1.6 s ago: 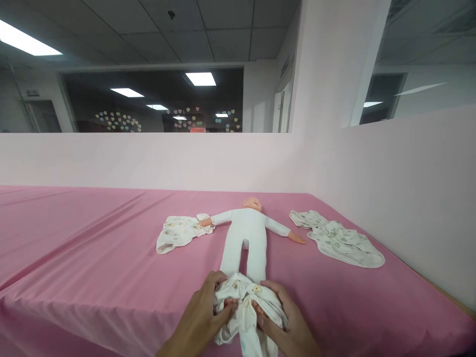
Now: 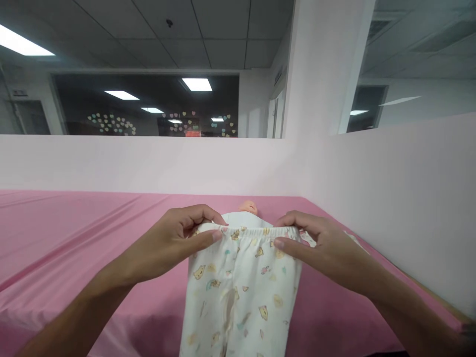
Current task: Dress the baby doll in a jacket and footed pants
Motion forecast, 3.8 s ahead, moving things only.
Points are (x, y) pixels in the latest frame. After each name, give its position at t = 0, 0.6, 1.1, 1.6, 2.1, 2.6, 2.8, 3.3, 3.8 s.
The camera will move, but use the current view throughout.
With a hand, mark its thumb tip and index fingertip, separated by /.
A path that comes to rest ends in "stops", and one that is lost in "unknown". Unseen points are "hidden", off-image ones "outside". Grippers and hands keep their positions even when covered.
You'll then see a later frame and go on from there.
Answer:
white baby pants with colorful cartoon print: (242, 293) (243, 299) (249, 288) (260, 293) (267, 300) (278, 291) (282, 285) (291, 274) (290, 281)
left hand: (222, 232)/(224, 231) (211, 247)/(214, 248) (215, 228)/(216, 231) (260, 204)/(260, 203) (272, 217)/(288, 216) (264, 231)/(262, 194) (259, 247)/(242, 202) (299, 318)/(286, 280) (282, 282)/(273, 254)
right hand: (275, 240)/(272, 235) (285, 254)/(288, 266) (286, 221)/(301, 239) (268, 210)/(269, 221) (262, 231)/(268, 234) (283, 216)/(276, 212) (290, 208)/(284, 187) (298, 175)/(301, 163) (299, 189)/(300, 182)

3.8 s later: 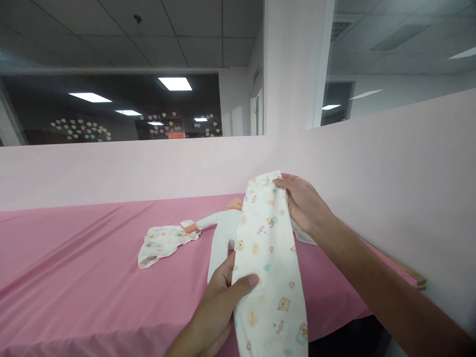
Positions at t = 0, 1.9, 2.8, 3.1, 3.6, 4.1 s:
white baby pants with colorful cartoon print: (269, 270) (245, 300) (265, 309) (247, 294) (229, 302) (238, 312)
left hand: (261, 272)/(255, 247) (232, 261)/(243, 257) (226, 274)/(222, 249) (215, 263)/(208, 239) (211, 248)/(201, 229) (207, 252)/(200, 244)

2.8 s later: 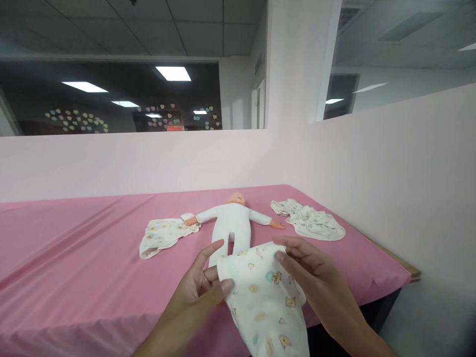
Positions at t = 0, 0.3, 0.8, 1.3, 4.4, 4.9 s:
white baby pants with colorful cartoon print: (264, 297) (247, 284) (229, 291) (237, 301) (65, 287) (65, 287)
left hand: (228, 264)/(224, 241) (217, 254)/(210, 231) (213, 239)/(203, 221) (209, 244)/(202, 236) unknown
right hand: (277, 249)/(272, 240) (281, 251)/(274, 238) (262, 286)/(251, 246) (264, 267)/(257, 267) (306, 231)/(305, 229) (306, 231)/(305, 231)

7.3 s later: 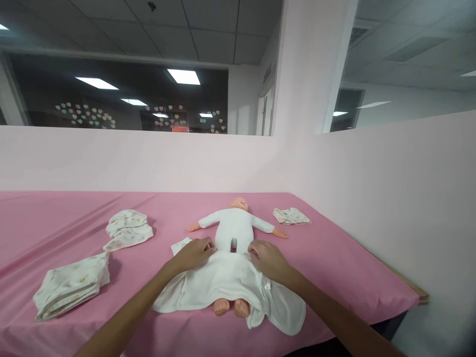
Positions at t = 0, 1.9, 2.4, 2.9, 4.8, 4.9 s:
baby doll with white body: (234, 236) (234, 236) (234, 236) (234, 236) hidden (281, 211)
white baby jacket with green print: (231, 281) (192, 348) (185, 277) (208, 235) (232, 242) (231, 239)
right hand: (254, 253)/(251, 256) (295, 324)/(306, 335) (233, 196)/(237, 205) (249, 216)/(249, 216) unknown

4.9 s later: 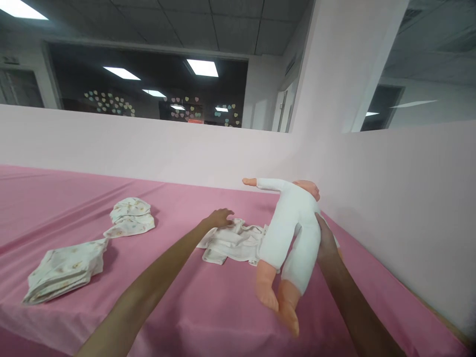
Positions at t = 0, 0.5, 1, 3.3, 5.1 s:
baby doll with white body: (297, 222) (287, 231) (296, 244) (295, 258) (234, 245)
white baby jacket with green print: (234, 242) (224, 237) (224, 238) (223, 242) hidden
left hand: (234, 222)/(237, 215) (199, 218)/(197, 219) (220, 251)/(222, 245) (252, 219)/(248, 219) unknown
right hand: (312, 213)/(303, 213) (304, 219)/(296, 218) (314, 229)/(303, 228) (313, 250)/(301, 239) (257, 227)/(259, 231)

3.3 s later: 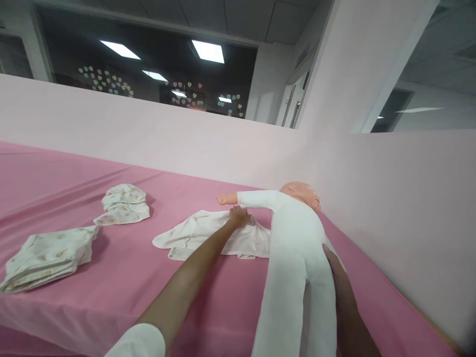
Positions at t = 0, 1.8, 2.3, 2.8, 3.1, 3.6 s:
baby doll with white body: (301, 263) (244, 242) (242, 238) (245, 238) (245, 240) (247, 245)
white baby jacket with green print: (219, 236) hidden (187, 232) (185, 233) (195, 232) (203, 236)
right hand: (315, 252)/(302, 239) (256, 223)/(258, 227) (197, 210)/(200, 207) (207, 209)/(205, 205) (227, 202)/(222, 203) (233, 208)/(225, 209)

